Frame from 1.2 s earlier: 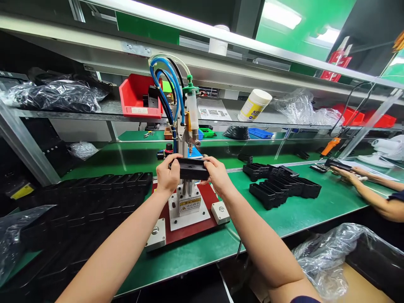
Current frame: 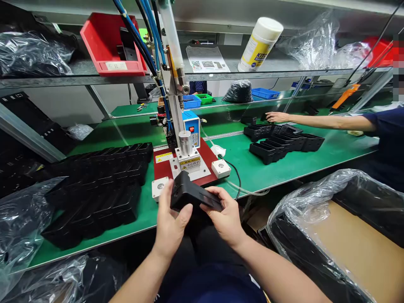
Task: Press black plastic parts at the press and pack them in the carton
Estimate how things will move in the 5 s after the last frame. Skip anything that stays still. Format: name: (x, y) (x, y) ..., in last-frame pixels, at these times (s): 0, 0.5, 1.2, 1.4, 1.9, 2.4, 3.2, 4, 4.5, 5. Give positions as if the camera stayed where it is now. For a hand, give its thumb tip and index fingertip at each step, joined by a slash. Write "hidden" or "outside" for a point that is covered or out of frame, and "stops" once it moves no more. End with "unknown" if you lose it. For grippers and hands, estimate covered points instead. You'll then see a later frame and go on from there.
black plastic housing with bracket attached: (193, 194) (189, 215) (194, 215) (194, 209) (194, 209) (194, 208) (201, 209) (203, 214) (181, 212) (184, 213)
left hand: (189, 202)/(175, 180) (192, 220)/(184, 205) (201, 218)/(188, 204) (200, 209)/(189, 197) (194, 205)/(190, 195) (198, 206)/(192, 199) (201, 213)/(199, 203) (211, 234)/(203, 211) (166, 213)/(174, 204) (175, 219)/(182, 208)
right hand: (199, 204)/(202, 193) (201, 224)/(200, 210) (201, 225)/(204, 212) (200, 219)/(203, 209) (199, 225)/(200, 204) (198, 220)/(201, 210) (202, 222)/(204, 207) (210, 222)/(210, 211) (200, 249)/(200, 215) (199, 236)/(201, 218)

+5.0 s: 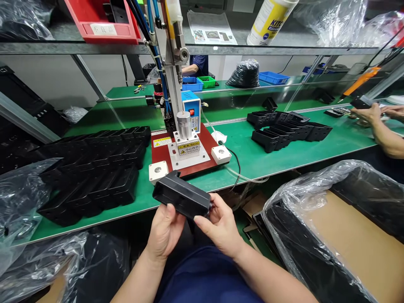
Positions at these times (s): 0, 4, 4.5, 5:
left hand: (172, 202)/(180, 191) outside outside outside

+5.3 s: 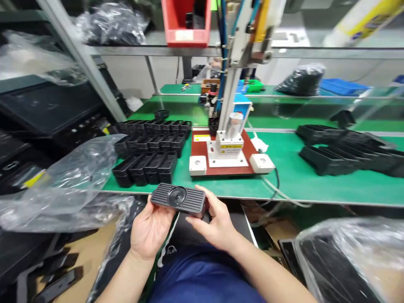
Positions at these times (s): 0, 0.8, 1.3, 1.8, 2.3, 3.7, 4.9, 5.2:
black L-shaped ribbed plastic bracket: (178, 199) (213, 219) (216, 220) (216, 218) (214, 221) (214, 225) (220, 225) (217, 221)
left hand: (155, 199)/(154, 192) (215, 234)/(217, 225) (221, 236)/(222, 224) (224, 246)/(220, 227) (222, 242)/(215, 226) (196, 225)/(208, 215) (210, 234)/(209, 214) (216, 236)/(207, 217)
right hand: (187, 220)/(195, 186) (225, 192)/(211, 194) (237, 189)/(214, 194) (232, 192)/(209, 196) (234, 195)/(207, 199) (239, 193)/(214, 200) (239, 197)/(217, 204) (238, 199)/(218, 202)

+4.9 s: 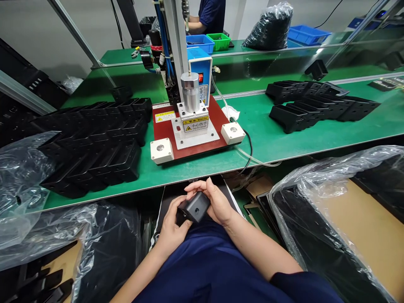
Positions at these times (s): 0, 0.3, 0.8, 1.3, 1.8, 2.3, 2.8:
black L-shaped ribbed plastic bracket: (194, 208) (191, 204) (187, 211) (189, 207) (187, 206) (194, 208) (195, 200)
left hand: (190, 216)/(185, 198) (194, 217)/(185, 200) (181, 209)/(201, 214) (184, 206)/(204, 216) (182, 205)/(202, 216) (185, 204)/(207, 218) (199, 210)/(199, 204)
right hand: (208, 177)/(186, 190) (207, 180)/(187, 187) (209, 179)/(193, 181) (209, 177)/(189, 184) (209, 178)/(190, 186) (210, 180)/(191, 183) (214, 181)/(201, 171)

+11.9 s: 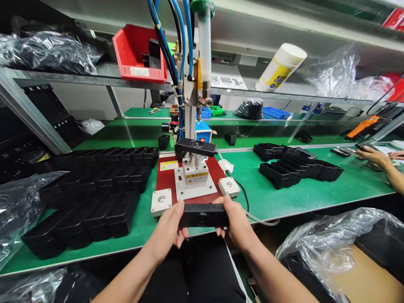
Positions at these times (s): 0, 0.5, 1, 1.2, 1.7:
black hollow rectangular plastic housing: (203, 215) (204, 217) (204, 191) (203, 150) (197, 142)
left hand: (185, 202)/(189, 226) (186, 201)/(193, 216) (184, 174)/(191, 175) (186, 137)/(191, 138) (184, 133)/(188, 128)
right hand: (223, 196)/(210, 214) (226, 194)/(212, 211) (214, 206)/(208, 191) (210, 160)/(206, 152) (203, 145)/(200, 144)

